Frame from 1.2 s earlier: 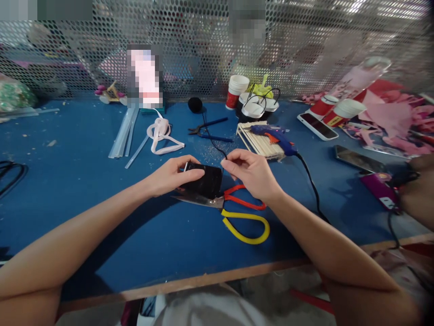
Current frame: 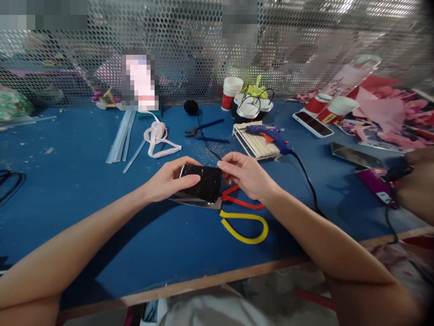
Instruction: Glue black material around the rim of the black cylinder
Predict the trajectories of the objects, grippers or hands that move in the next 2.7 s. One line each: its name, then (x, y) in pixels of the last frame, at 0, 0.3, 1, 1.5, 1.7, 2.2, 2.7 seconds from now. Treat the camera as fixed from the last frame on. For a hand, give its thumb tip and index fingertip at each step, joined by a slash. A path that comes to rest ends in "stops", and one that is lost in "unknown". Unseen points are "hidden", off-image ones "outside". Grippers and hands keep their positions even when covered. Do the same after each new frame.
left hand: (201, 178)/(202, 171) (200, 176)/(202, 171) (199, 189)/(204, 166) (199, 192)/(205, 167) (199, 193)/(206, 168) (201, 192)/(206, 166) (204, 196)/(214, 164)
right hand: (218, 162)/(223, 168) (217, 163)/(222, 167) (222, 162)/(226, 167) (222, 163)/(224, 165) (221, 163)/(223, 167) (217, 166)/(220, 165) (213, 169)/(214, 163)

